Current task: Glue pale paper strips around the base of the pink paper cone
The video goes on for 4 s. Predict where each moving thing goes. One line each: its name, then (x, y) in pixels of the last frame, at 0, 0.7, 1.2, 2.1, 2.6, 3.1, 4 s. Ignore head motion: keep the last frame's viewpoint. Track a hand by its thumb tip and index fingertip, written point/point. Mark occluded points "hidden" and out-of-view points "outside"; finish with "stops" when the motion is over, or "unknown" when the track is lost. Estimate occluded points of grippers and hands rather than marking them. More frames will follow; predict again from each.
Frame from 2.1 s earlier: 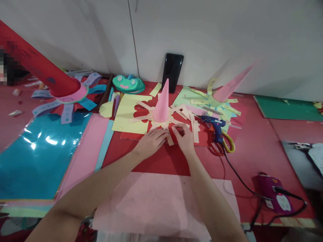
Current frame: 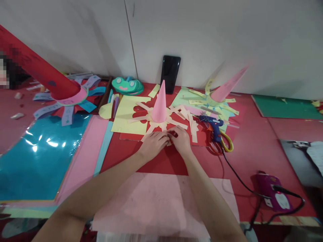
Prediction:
left hand: (168, 141)/(168, 141) (168, 144)/(167, 142) (166, 141)/(167, 141) (164, 138)/(167, 138) (166, 139)/(167, 141) (167, 142)/(167, 141) (163, 140)/(163, 129)
right hand: (168, 132)/(167, 134) (169, 132)/(167, 133) (168, 132)/(167, 133) (171, 128)/(169, 130) (168, 132)/(165, 133) (169, 132)/(166, 133) (169, 132)/(163, 124)

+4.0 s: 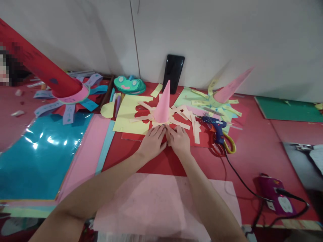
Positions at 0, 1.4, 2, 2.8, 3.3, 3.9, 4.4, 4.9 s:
pink paper cone with pale strips: (163, 110) (162, 110) (162, 109) (162, 110) (163, 110) (162, 109) (164, 110) (158, 100)
left hand: (165, 140)/(166, 129) (166, 141)/(165, 127) (167, 142)/(165, 129) (166, 141)/(165, 129) (166, 142)/(165, 128) (166, 141)/(165, 128) (163, 109)/(158, 103) (160, 88)/(151, 85)
right hand: (171, 132)/(165, 124) (174, 133)/(167, 123) (173, 132)/(166, 124) (174, 133)/(166, 124) (171, 131)/(166, 124) (172, 134)/(167, 123) (179, 133)/(173, 127) (180, 132)/(173, 129)

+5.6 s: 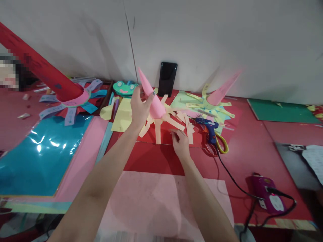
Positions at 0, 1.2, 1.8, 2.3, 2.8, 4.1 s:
pink paper cone with pale strips: (154, 103) (162, 109) (161, 113) stops
left hand: (155, 92)/(148, 87) (164, 113)/(163, 100) (140, 122)/(145, 118) (134, 129)/(141, 122) (144, 134)/(145, 123) (153, 133)/(154, 127)
right hand: (174, 133)/(169, 130) (172, 133)/(169, 129) (167, 135)/(161, 129) stops

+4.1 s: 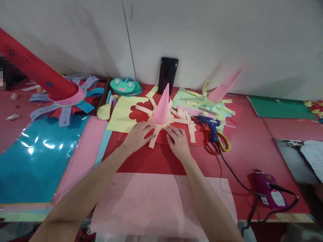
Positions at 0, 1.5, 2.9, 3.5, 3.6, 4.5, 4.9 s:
right hand: (169, 135)/(164, 127) (170, 135)/(163, 128) (169, 134)/(163, 128) (175, 132)/(169, 127) (175, 133)/(170, 127) (170, 135)/(167, 134) (177, 133)/(172, 129)

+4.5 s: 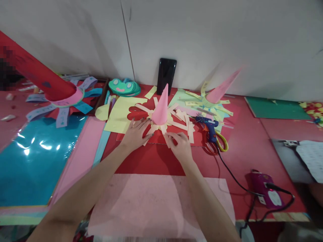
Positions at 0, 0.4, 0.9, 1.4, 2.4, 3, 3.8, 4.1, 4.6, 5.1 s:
left hand: (151, 132)/(151, 121) (151, 132)/(151, 121) (150, 132)/(151, 122) (155, 143)/(155, 131) (142, 132)/(149, 132) (145, 127)/(145, 127) (145, 127)/(146, 123) stops
right hand: (169, 136)/(166, 135) (176, 134)/(170, 130) (180, 134)/(177, 128) (180, 134)/(177, 129) (181, 134)/(179, 127) (180, 133)/(180, 126) (179, 132)/(178, 128) (182, 132)/(179, 128) (180, 129)/(175, 124) (181, 132)/(175, 128)

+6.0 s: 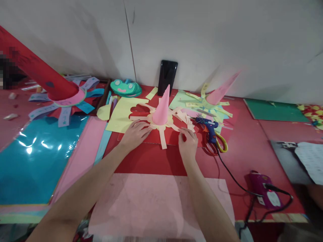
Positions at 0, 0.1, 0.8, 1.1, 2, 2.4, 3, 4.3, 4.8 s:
left hand: (149, 130)/(152, 130) (149, 130)/(151, 130) (146, 129)/(150, 127) (147, 130)/(153, 127) (145, 129)/(151, 124) (150, 133)/(155, 129) (150, 133)/(154, 128) (152, 134)/(155, 127) (154, 136)/(154, 128)
right hand: (183, 133)/(178, 130) (183, 134)/(178, 131) (184, 136)/(178, 131) (163, 139)/(159, 129) (212, 129)/(210, 125) (213, 129)/(213, 129) stops

